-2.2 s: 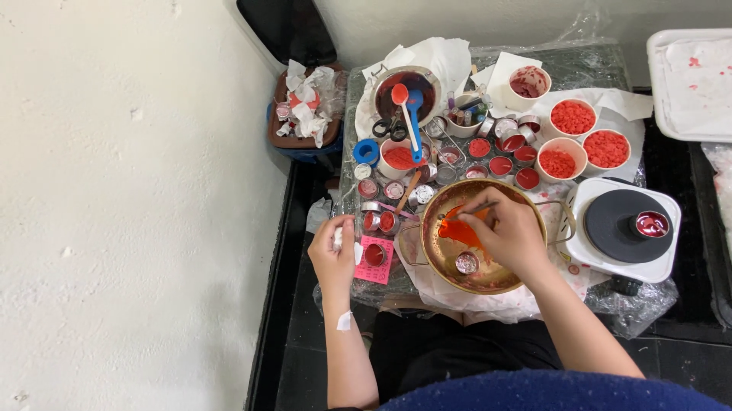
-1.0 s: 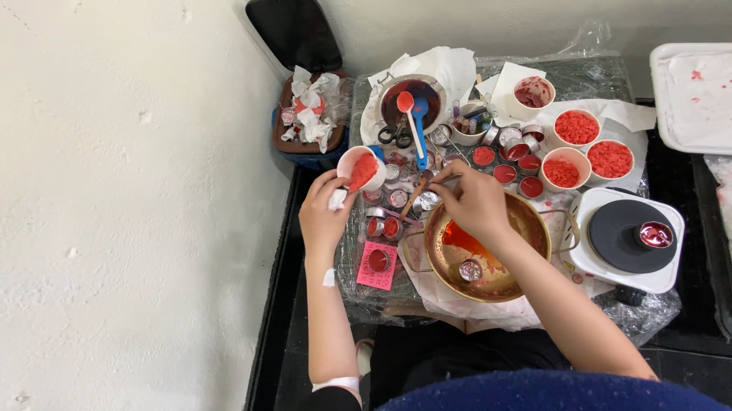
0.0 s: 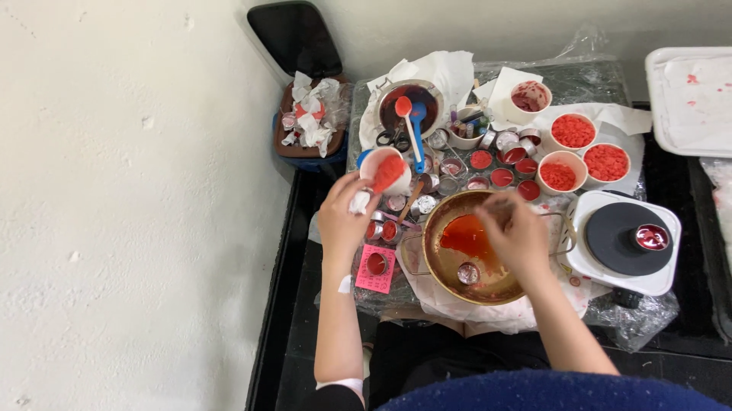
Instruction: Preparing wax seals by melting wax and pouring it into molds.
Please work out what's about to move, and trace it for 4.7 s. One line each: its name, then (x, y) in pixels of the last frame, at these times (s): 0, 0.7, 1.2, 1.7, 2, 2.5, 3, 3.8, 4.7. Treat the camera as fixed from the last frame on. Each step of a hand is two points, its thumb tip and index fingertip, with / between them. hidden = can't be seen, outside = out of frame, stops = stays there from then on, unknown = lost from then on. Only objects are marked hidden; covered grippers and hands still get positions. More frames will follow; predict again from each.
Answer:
white paper cup with red wax and scoop: (385, 171) (397, 102) stops
metal tweezers: (451, 198) (500, 247) (488, 270) (509, 253) (492, 214) (516, 212) (543, 210) (676, 273) (679, 263)
crumpled white tissue: (359, 202) (386, 124) (377, 160) (380, 244) (359, 258) (374, 260) (413, 268) (434, 258) (437, 257)
empty aluminium tealight tin: (468, 274) (468, 274) (468, 273) (480, 254) (465, 210) (425, 165) hidden hidden hidden
left hand: (377, 195)/(369, 182) (395, 123)/(386, 107) (386, 148)/(373, 133) (405, 234)/(398, 226) (369, 240)/(364, 238) (385, 242)/(381, 239) (423, 250)/(418, 245) (445, 240)/(441, 234) (448, 242)/(444, 235)
right hand: (478, 213)/(488, 207) (487, 256)/(490, 242) (483, 283)/(483, 270) (498, 265)/(504, 255) (482, 220)/(488, 214) (429, 172)/(434, 163) (530, 211)/(540, 201) (660, 267)/(677, 272) (655, 256)/(670, 261)

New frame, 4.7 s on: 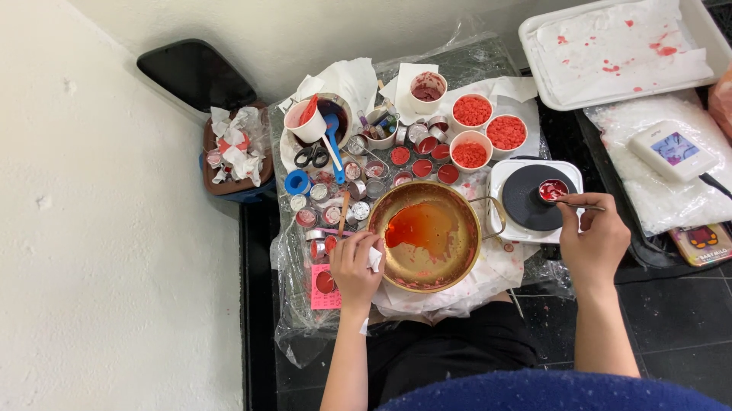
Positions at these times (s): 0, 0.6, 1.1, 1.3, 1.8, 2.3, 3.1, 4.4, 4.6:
metal tweezers: (581, 205) (575, 212) (514, 232) (486, 237) (459, 228) (462, 216) (450, 213) stops
crumpled white tissue: (374, 259) (374, 258) (375, 259) (376, 258) (379, 281) (351, 298) (357, 272) stops
tealight tin with melted wax: (552, 191) (545, 194) (483, 211) (455, 222) (422, 233) (424, 219) (425, 210) stops
left hand: (381, 242)/(374, 236) (381, 242)/(374, 237) (381, 241)/(375, 237) (381, 242)/(375, 238) (384, 256)/(380, 254) (353, 293)/(345, 286) (363, 263)/(351, 259) stops
right hand: (562, 204)/(574, 206) (555, 208)/(569, 213) (496, 229)/(507, 226) (469, 237)/(480, 232) (450, 230)/(460, 226) (452, 218)/(461, 217) (458, 211)/(456, 211) stops

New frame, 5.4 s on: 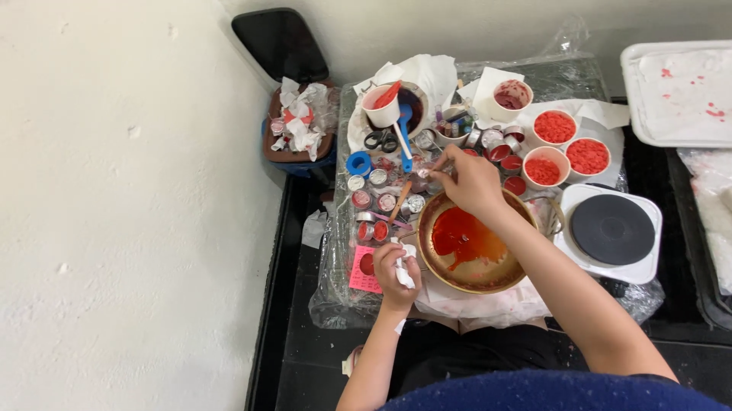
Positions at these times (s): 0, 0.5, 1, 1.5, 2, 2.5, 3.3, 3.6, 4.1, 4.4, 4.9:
metal tweezers: (443, 170) (443, 157) (476, 202) hidden hidden hidden hidden hidden hidden hidden hidden
crumpled white tissue: (405, 266) (368, 266) (367, 257) (431, 263) (366, 262) (362, 269) (428, 265) (441, 267) (401, 251) (387, 245) (389, 245)
red tealight candle: (368, 264) (375, 261) (377, 241) (448, 245) (576, 210) (626, 222) (636, 221) stops
red tealight candle: hidden hidden hidden (370, 263) (371, 265) (372, 266) (449, 246) (463, 248) (553, 238) (610, 238) (607, 239)
left hand: (409, 256)/(401, 249) (392, 269)/(366, 243) (389, 253)/(377, 229) (445, 262)/(446, 220) (374, 270)/(376, 237) (381, 279)/(363, 250) (452, 257)/(435, 222) (463, 265)/(451, 225) (415, 248)/(395, 222) (399, 239)/(392, 228) (399, 237)/(393, 226)
right hand: (433, 175)/(444, 166) (435, 165)/(445, 152) (463, 208)/(452, 208) (453, 257)/(481, 242) (569, 220)/(583, 207) (621, 238)/(649, 250) (471, 261)/(494, 256) (471, 265)/(494, 258) (539, 253)/(571, 250) (602, 254)/(621, 236) (591, 254)/(616, 223)

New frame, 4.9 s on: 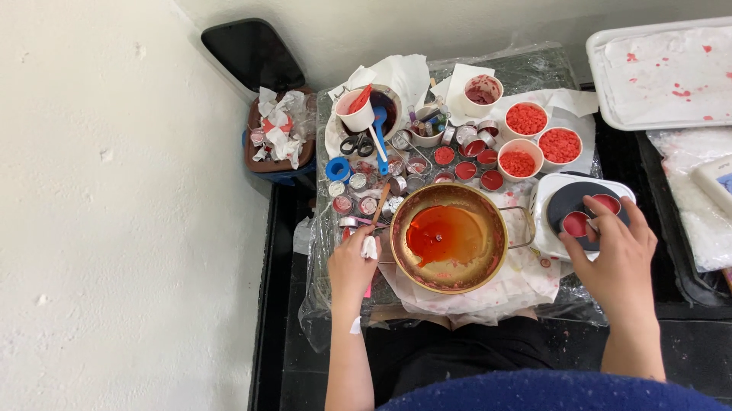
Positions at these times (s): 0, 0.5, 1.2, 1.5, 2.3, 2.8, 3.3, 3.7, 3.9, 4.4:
brass two-handled pan: (448, 237) (465, 237) (436, 235) (435, 237) (435, 237) (435, 237) (435, 237) (445, 237) stops
metal tweezers: hidden hidden hidden hidden (478, 217) (447, 244) hidden hidden hidden hidden
crumpled white tissue: (369, 248) (340, 243) (341, 245) (342, 245) (347, 249) (411, 271) (326, 250) (331, 252) (342, 246) (400, 211)
left hand: (378, 240)/(372, 229) (351, 233)/(339, 220) (354, 241)/(338, 218) (357, 242)/(332, 217) (361, 242)/(353, 225) (423, 258)/(417, 235) (335, 242)/(327, 239) (337, 251)/(327, 244) (350, 243)/(340, 229) (411, 202)/(409, 197)
right hand: (564, 241)/(585, 209) (456, 286)/(464, 271) (447, 295)/(447, 288) (452, 274)/(452, 264) (475, 214)/(470, 211) (437, 250)/(435, 241) (442, 267)/(441, 253) (454, 267)/(452, 256) (464, 238)/(460, 229) (454, 149)/(441, 145)

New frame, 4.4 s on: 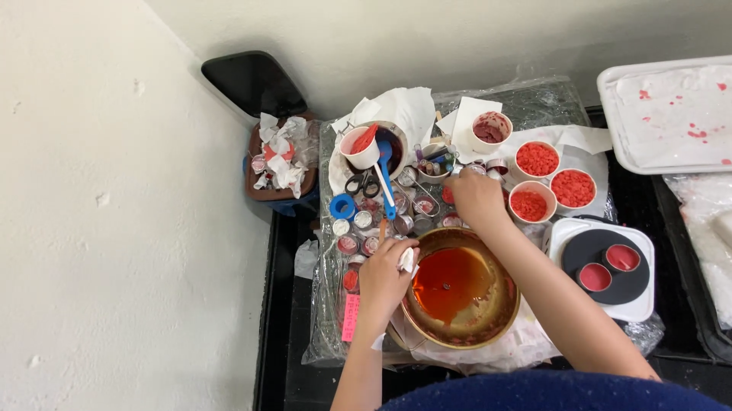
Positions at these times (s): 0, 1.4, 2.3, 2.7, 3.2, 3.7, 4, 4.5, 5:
crumpled white tissue: (406, 260) (339, 288) (346, 276) (328, 279) (375, 290) (417, 299) (422, 302) stops
bright red tealight candle: (450, 194) (345, 268) (350, 261) (320, 256) (377, 266) (423, 271) (427, 272) (431, 276) (434, 278)
wooden stick: (382, 232) (378, 220) (338, 246) stops
left hand: (418, 252)/(415, 245) (357, 275)/(335, 253) (364, 270)/(344, 250) (332, 262)/(324, 252) (388, 280)/(369, 248) (432, 284)/(418, 256) (434, 285)/(425, 254) (436, 291)/(429, 259) (434, 289)/(434, 262)
right hand: (461, 190)/(448, 185) (390, 243)/(391, 239) (392, 245)/(391, 237) (408, 242)/(402, 237) (432, 261)/(425, 250) (460, 272)/(457, 262) (456, 284)/(451, 274) stops

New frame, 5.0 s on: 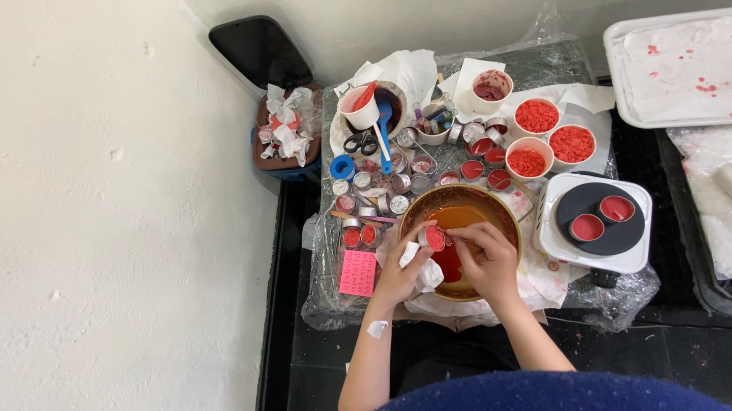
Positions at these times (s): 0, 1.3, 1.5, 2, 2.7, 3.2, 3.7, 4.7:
crumpled white tissue: (421, 266) (424, 268) (424, 268) (419, 266) (416, 268) (405, 267) (415, 262) (419, 270)
left hand: (432, 250)/(434, 225) (438, 251)/(440, 226) (435, 249)/(441, 228) (420, 238)/(429, 228) (424, 239)/(429, 231) (419, 236)/(425, 236) (412, 227)/(424, 223) (417, 230)/(436, 241)

